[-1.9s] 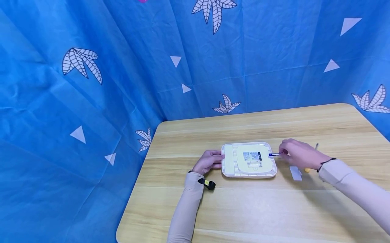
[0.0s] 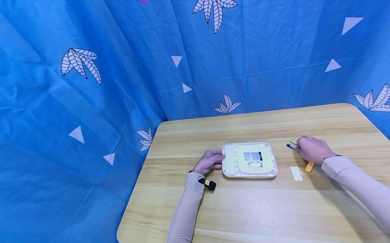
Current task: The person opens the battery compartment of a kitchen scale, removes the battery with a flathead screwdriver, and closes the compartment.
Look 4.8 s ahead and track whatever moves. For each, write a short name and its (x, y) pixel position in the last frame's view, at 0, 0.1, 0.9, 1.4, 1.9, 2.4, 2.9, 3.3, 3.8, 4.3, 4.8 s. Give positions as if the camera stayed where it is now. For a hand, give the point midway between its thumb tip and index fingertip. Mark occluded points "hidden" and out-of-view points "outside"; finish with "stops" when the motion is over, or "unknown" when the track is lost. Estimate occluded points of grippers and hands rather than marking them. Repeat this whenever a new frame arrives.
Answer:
white plastic battery cover: (297, 173) (297, 173) (297, 173) (297, 173) (297, 173) (297, 173) (297, 174) (296, 173) (296, 173) (292, 172) (287, 167)
right hand: (298, 151) (299, 151) (299, 152) (301, 149) (302, 151) (294, 160) (294, 173) (295, 175) (295, 175) (290, 172) (288, 170)

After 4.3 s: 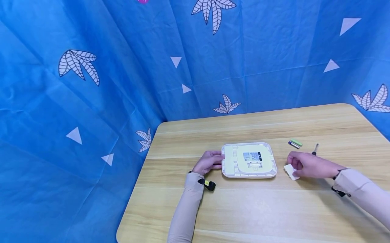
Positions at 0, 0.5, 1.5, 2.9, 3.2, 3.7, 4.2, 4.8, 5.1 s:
white plastic battery cover: (291, 172) (286, 167) (270, 158) (253, 165) stops
right hand: (289, 172) (287, 170) (269, 159) (254, 168) (253, 169) (252, 169) (251, 169) (256, 169) (257, 169)

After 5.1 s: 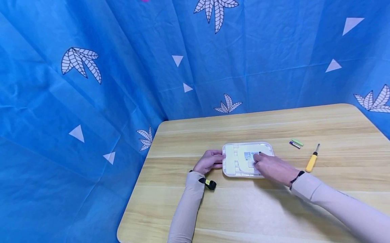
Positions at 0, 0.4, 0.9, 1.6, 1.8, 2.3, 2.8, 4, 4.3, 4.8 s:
white and yellow kitchen scale: (250, 160) (250, 160) (249, 160) (250, 160) (250, 160) (250, 160) (250, 160) (250, 148) (249, 145) (248, 144)
white plastic battery cover: (252, 163) (253, 164) (255, 164) (256, 165) (256, 165) (256, 165) (256, 165) (255, 156) (255, 153) hidden
left hand: (224, 155) (224, 156) (224, 156) (224, 156) (224, 156) (224, 156) (223, 155) (223, 144) stops
right hand: (258, 169) (258, 169) (260, 162) (272, 155) (271, 155) (271, 156) (271, 154) (273, 143) stops

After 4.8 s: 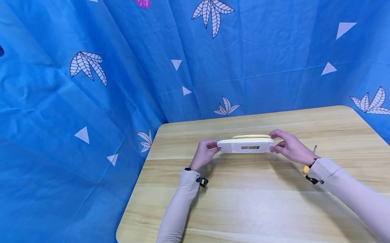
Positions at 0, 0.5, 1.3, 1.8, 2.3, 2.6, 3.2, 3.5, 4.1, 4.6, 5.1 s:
white and yellow kitchen scale: (245, 144) (246, 147) (248, 154) (248, 156) (248, 158) stops
left hand: (220, 147) (221, 150) (228, 157) (230, 159) (232, 161) (227, 155) (223, 145) (226, 144) (225, 149) (227, 157) (236, 165)
right hand: (269, 143) (269, 149) (268, 153) (265, 160) (264, 167) (263, 163) (268, 174) (266, 174) (269, 169) (269, 159) (263, 150)

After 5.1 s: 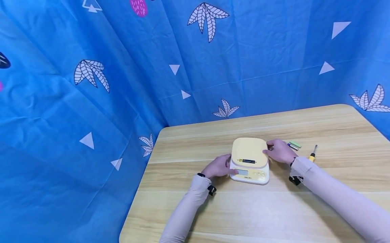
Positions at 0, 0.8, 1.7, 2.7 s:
right hand: (262, 151) (258, 143) (258, 143) unknown

